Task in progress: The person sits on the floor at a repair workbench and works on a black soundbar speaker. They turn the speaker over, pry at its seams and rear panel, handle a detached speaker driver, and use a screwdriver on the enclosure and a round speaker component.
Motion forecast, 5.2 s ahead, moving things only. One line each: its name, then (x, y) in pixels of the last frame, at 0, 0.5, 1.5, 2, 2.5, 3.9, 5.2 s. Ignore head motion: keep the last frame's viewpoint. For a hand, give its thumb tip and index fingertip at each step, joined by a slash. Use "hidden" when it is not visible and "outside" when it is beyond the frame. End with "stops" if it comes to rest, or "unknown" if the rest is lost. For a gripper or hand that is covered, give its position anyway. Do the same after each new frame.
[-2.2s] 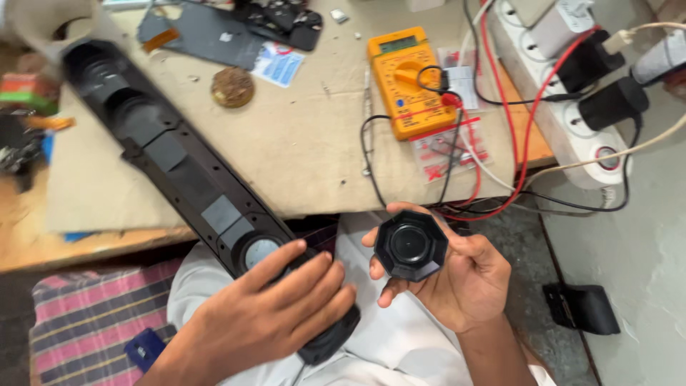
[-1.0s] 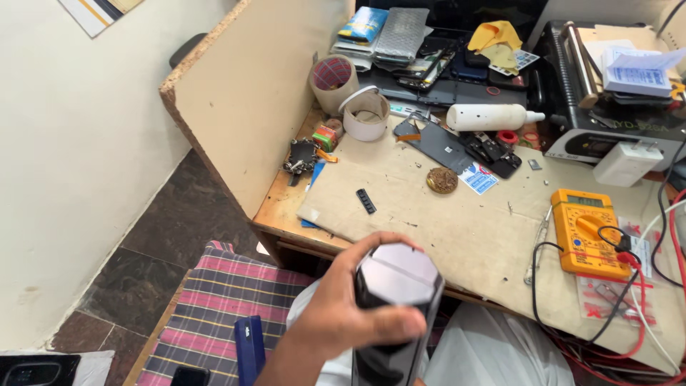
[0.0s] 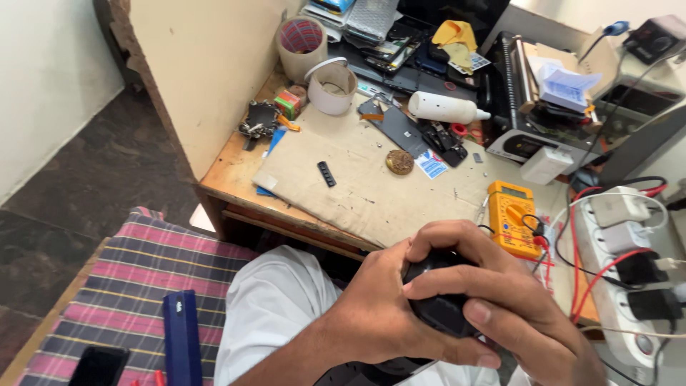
long black soundbar speaker: (402, 338) (396, 337) (417, 329) (421, 327) (449, 325) (448, 347) (462, 315)
black octagonal end cap: (445, 292) (451, 281) (526, 239) (521, 250) (544, 270) (520, 305) (478, 299)
left hand: (483, 364)/(477, 274) (478, 346)/(467, 269) (505, 329)/(470, 272) (506, 346)/(464, 274) (511, 383)/(473, 295) (553, 385)/(478, 271) (514, 346)/(464, 251)
right hand: (470, 313)/(415, 297) (472, 295)/(431, 263) (563, 208)/(527, 202) (566, 212)/(520, 209) (592, 240)/(547, 239) (515, 258)/(497, 282) (468, 239)/(446, 206)

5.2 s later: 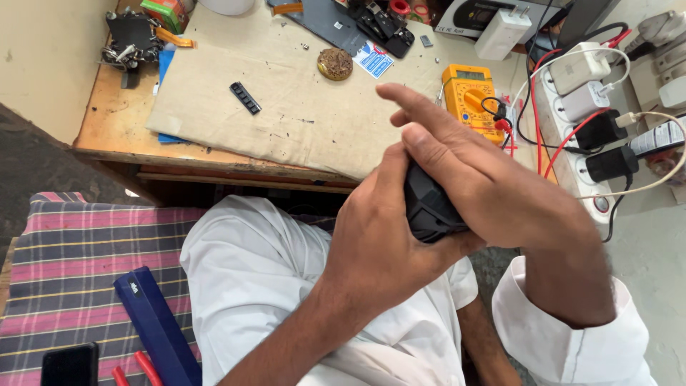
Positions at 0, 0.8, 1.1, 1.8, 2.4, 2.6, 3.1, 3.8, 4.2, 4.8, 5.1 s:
long black soundbar speaker: (427, 220) (380, 277) (376, 274) (371, 261) (259, 250) (286, 255) (357, 280) (391, 290) (398, 295) (371, 296) (373, 287)
black octagonal end cap: (442, 198) (476, 241) (461, 235) (399, 210) (443, 224) (453, 227) hidden hidden hidden hidden hidden
left hand: (484, 237)/(419, 147) (501, 257)/(453, 193) (492, 257)/(442, 187) (403, 310)/(378, 193) (65, 268)/(83, 219) (122, 281)/(157, 246) (267, 283)/(265, 257) (401, 343)/(365, 205) (400, 314)/(386, 237) (411, 316)/(366, 238) (422, 314)/(374, 239)
right hand: (421, 132)/(392, 98) (395, 143)/(358, 167) (389, 134)/(367, 175) (464, 97)/(388, 91) (370, 256)/(358, 196) (422, 276)/(427, 180) (365, 345)/(380, 190) (391, 333)/(384, 217) (401, 297)/(408, 231) (478, 260)/(338, 214) (406, 271)/(346, 226)

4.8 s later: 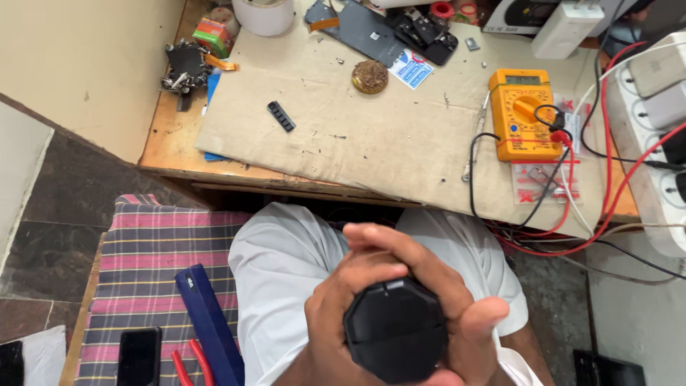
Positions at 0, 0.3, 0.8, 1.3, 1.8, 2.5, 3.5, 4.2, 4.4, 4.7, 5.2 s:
long black soundbar speaker: (396, 330) (402, 318) (318, 255) (248, 288) (197, 312) (291, 297) (309, 291) (295, 289) (298, 288) (286, 299) (282, 299)
black octagonal end cap: hidden hidden hidden (366, 249) (366, 309) hidden hidden hidden (412, 350) (420, 350) (418, 354)
small metal screw: (446, 99) (446, 99) (446, 99) (446, 99) (446, 99) (450, 95) hidden hidden hidden (427, 327) (415, 340)
left hand: (439, 357)/(394, 267) (454, 353)/(405, 266) (319, 279)/(278, 227) (86, 336)/(125, 307) (106, 321)/(118, 278) (223, 278)/(237, 246) (197, 276)/(269, 218) (184, 278)/(242, 213) (188, 277)/(235, 223) (184, 291)/(231, 250) (183, 292)/(230, 256)
right hand: (515, 310)/(370, 236) (436, 307)/(379, 248) (418, 234)/(375, 221) (343, 253)/(342, 236) (352, 282)/(347, 289) (457, 98)/(457, 90) (451, 89)/(452, 86) (461, 141)/(458, 133) (422, 255)/(415, 245) (435, 332)/(430, 325) (420, 348)/(418, 340)

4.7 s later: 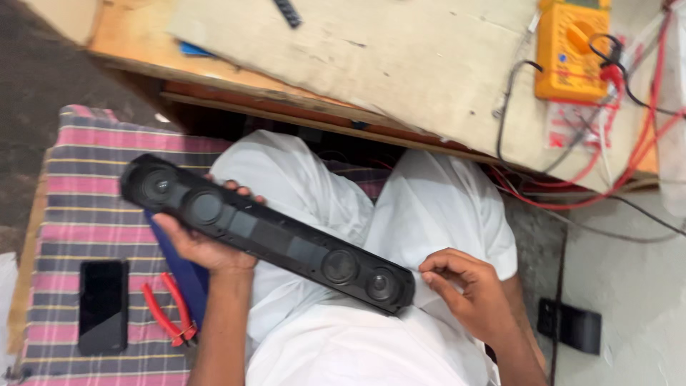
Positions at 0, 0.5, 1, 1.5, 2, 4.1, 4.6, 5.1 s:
long black soundbar speaker: (270, 236) (266, 236) (266, 233) (268, 235) (273, 229) (169, 161) stops
small metal screw: (419, 271) (407, 283) (411, 282) hidden hidden hidden hidden hidden
left hand: (153, 220)/(208, 178) (152, 221)/(208, 184) (152, 220)/(207, 183) (154, 220)/(212, 186) (154, 208)/(212, 171) (154, 102)/(222, 86) unknown
right hand: (424, 277)/(419, 270) (410, 291)/(407, 283) (417, 290)/(411, 282) (420, 282)/(416, 271) (514, 60)/(510, 45) unknown

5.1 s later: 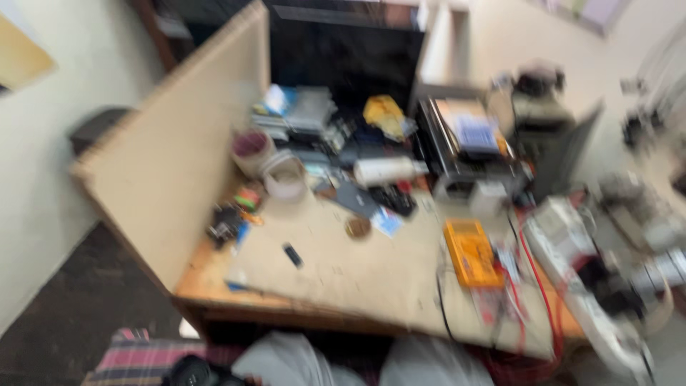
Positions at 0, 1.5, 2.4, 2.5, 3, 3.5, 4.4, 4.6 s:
long black soundbar speaker: (204, 376) hidden outside outside outside outside outside outside
black octagonal end cap: hidden hidden (414, 341) (438, 363) outside outside stops

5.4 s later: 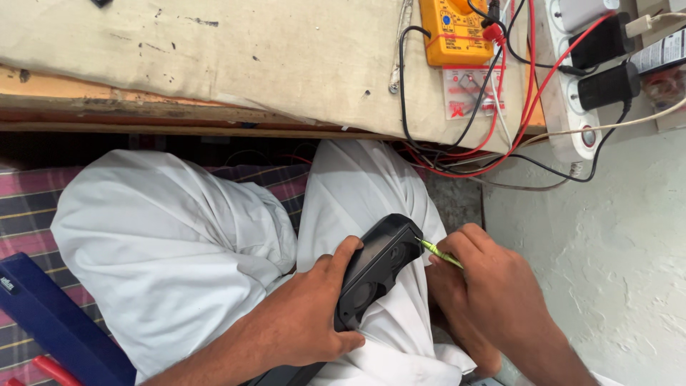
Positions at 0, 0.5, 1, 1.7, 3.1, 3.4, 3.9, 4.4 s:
long black soundbar speaker: (327, 327) (325, 325) (338, 313) (336, 314) (333, 313) stops
green precision screwdriver: (448, 258) (436, 246) (435, 231) (444, 239) (443, 242) (454, 250) (452, 247) (450, 243)
left hand: (353, 346)/(346, 237) (376, 318)/(345, 233) (407, 273)/(367, 248) (406, 278)/(360, 242) (399, 275)/(357, 237) stops
right hand: (434, 262)/(447, 254) (443, 264)/(440, 245) (430, 239)/(443, 247) (442, 246)/(446, 252) (437, 252)/(452, 251) (441, 252)/(451, 244) (437, 251)/(448, 241) (437, 248)/(448, 241)

